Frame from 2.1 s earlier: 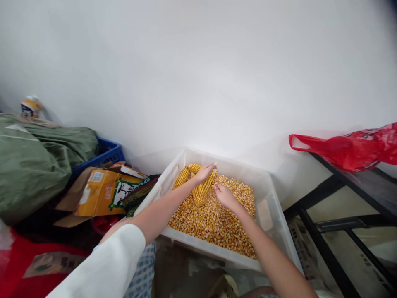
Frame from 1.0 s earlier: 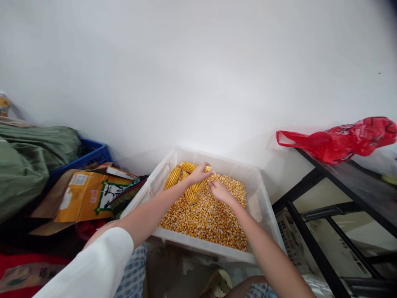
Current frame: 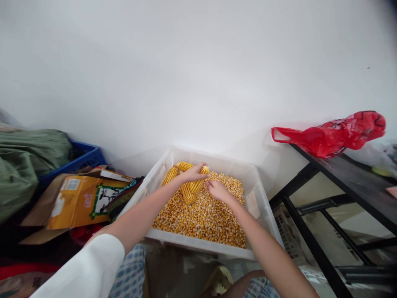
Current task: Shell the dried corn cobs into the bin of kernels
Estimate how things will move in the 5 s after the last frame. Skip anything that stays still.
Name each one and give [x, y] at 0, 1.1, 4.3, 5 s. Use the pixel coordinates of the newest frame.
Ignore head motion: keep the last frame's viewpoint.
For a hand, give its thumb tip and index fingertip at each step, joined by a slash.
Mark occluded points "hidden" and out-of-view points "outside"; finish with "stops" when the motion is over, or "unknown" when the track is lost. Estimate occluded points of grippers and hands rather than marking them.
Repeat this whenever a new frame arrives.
dried yellow corn cob: [198, 180] [198, 180] [193, 173] [192, 171]
green-handled screwdriver: [208, 183] [208, 183] [203, 168] [201, 171]
left hand: [208, 176]/[208, 166] [209, 176]/[206, 168] [191, 154]/[195, 157] [186, 153]/[191, 156]
right hand: [207, 183]/[207, 189] [206, 185]/[207, 191] [196, 166]/[197, 171] [192, 172]/[195, 174]

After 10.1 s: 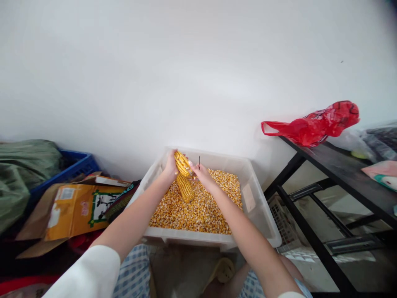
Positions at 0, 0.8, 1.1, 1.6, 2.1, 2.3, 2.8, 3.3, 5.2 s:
dried yellow corn cob: [183, 164] [192, 169] [194, 169] [196, 172] [196, 172] [195, 170] [191, 173] [193, 175] [184, 168]
left hand: [177, 150]/[183, 153] [194, 153]/[199, 156] [196, 155]/[200, 158] [201, 161]/[202, 165] [200, 160]/[202, 163] [198, 158]/[201, 162] [192, 154]/[196, 159] [193, 155]/[197, 160] [175, 152]/[183, 156]
right hand: [191, 165]/[197, 170] [198, 160]/[200, 165] [199, 163]/[200, 164] [200, 167]/[202, 169] [200, 170]/[202, 170] [202, 167]/[202, 168] [197, 163]/[198, 167] [200, 161]/[194, 164] [189, 168]/[191, 174]

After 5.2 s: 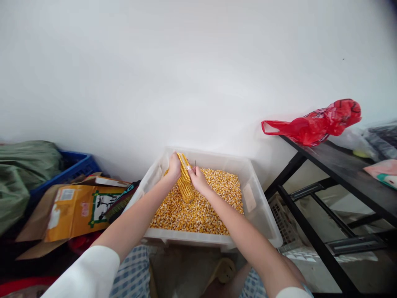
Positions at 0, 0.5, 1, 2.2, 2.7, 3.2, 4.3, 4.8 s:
dried yellow corn cob: [184, 168] [185, 168] [185, 168] [193, 176] [192, 177] [193, 175] [191, 178] [192, 172]
green-handled screwdriver: [196, 170] [195, 170] [197, 169] [201, 168] [200, 167] [205, 165] stops
left hand: [175, 152]/[183, 156] [178, 151]/[184, 156] [177, 150]/[186, 155] [190, 153]/[197, 161] [190, 156]/[191, 165] [187, 154]/[193, 162] [188, 153]/[194, 164] [181, 154]/[192, 159]
right hand: [189, 168]/[191, 174] [188, 169]/[191, 174] [189, 166]/[193, 172] [192, 167]/[197, 169] [193, 167]/[195, 169] [199, 160]/[200, 167] stops

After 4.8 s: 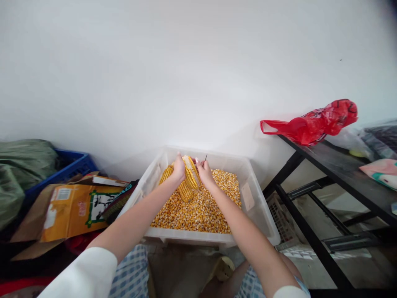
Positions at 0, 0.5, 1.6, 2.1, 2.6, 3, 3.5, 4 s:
dried yellow corn cob: [191, 171] [189, 172] [186, 171] [190, 172] [190, 172] [184, 167] [182, 165] [179, 165]
green-handled screwdriver: [204, 164] [196, 166] [200, 190] stops
left hand: [180, 153]/[191, 159] [182, 151]/[191, 158] [184, 152]/[187, 157] [185, 154]/[187, 157] [186, 156]/[189, 158] [175, 152]/[180, 154] [174, 151]/[178, 152] [170, 153]/[175, 153]
right hand: [197, 161]/[200, 166] [191, 166]/[191, 164] [191, 165]/[186, 168] [200, 161]/[191, 170] [202, 161]/[193, 172] [186, 169]/[184, 167] [190, 163]/[184, 165] [186, 167]/[183, 162]

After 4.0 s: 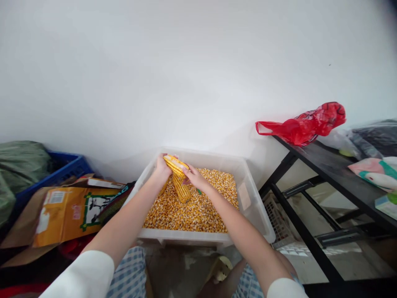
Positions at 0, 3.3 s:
dried yellow corn cob: [177, 166] [182, 176]
left hand: [168, 154]/[173, 154] [182, 157]/[185, 159]

